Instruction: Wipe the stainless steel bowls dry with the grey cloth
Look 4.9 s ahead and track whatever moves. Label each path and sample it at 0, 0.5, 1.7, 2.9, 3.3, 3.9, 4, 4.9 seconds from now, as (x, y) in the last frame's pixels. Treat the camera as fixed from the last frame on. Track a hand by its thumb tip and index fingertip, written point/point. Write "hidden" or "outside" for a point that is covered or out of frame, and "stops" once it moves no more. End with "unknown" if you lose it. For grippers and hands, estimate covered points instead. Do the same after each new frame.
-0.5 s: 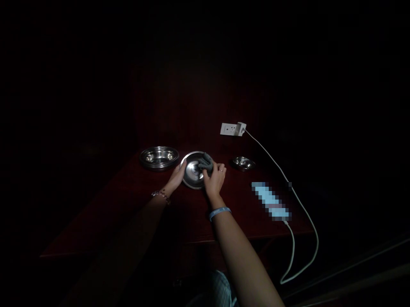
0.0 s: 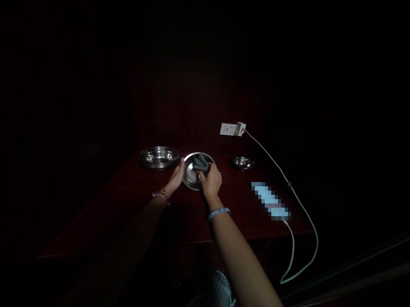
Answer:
stainless steel bowl: (199, 171) (201, 171) (195, 168) (202, 171) (193, 164) (183, 156) (184, 156) (192, 161)
grey cloth: (201, 164) (195, 166) (190, 175) (195, 168) (191, 176) (216, 164) (217, 166) (203, 171)
left hand: (184, 157)/(193, 165) (186, 158)/(194, 164) (179, 158)/(185, 161) (185, 160)/(191, 161) unknown
right hand: (202, 170)/(206, 164) (198, 172)/(197, 163) (190, 175)/(192, 173) (197, 172)/(197, 162) (188, 177)/(188, 173) (223, 167)/(217, 164) (224, 168)/(217, 166) (198, 166)/(198, 166)

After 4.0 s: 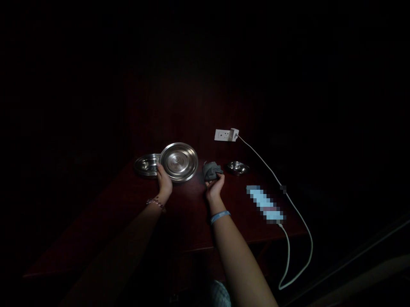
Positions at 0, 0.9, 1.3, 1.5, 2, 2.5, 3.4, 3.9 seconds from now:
stainless steel bowl: (179, 162) (187, 167) (190, 168) (195, 165) (197, 164) (193, 167) stops
grey cloth: (211, 171) (198, 177) (202, 176) (205, 176) (202, 176) (206, 174) stops
left hand: (157, 163)/(158, 159) (165, 164)/(171, 159) (172, 162)/(179, 157) (187, 168)/(180, 158) (190, 175)/(189, 169) (182, 174)/(183, 170) (185, 174)/(185, 170) (187, 174)/(186, 169)
right hand: (218, 172)/(212, 171) (193, 172)/(193, 172) (197, 170)/(195, 173) (201, 170)/(198, 173) (200, 170)/(198, 172) (203, 171)/(203, 172) (202, 173)/(202, 176) (202, 173)/(202, 176)

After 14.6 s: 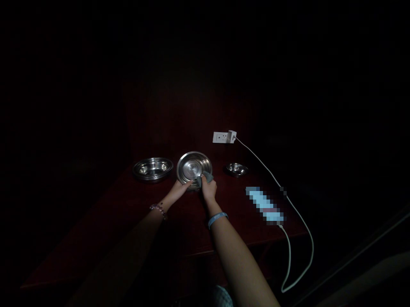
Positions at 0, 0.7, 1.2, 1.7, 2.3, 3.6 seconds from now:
left hand: (193, 179)/(192, 170) (183, 182)/(183, 176) (190, 177)/(184, 165) (185, 179)/(185, 170) (181, 177)/(184, 172) (181, 178)/(182, 172)

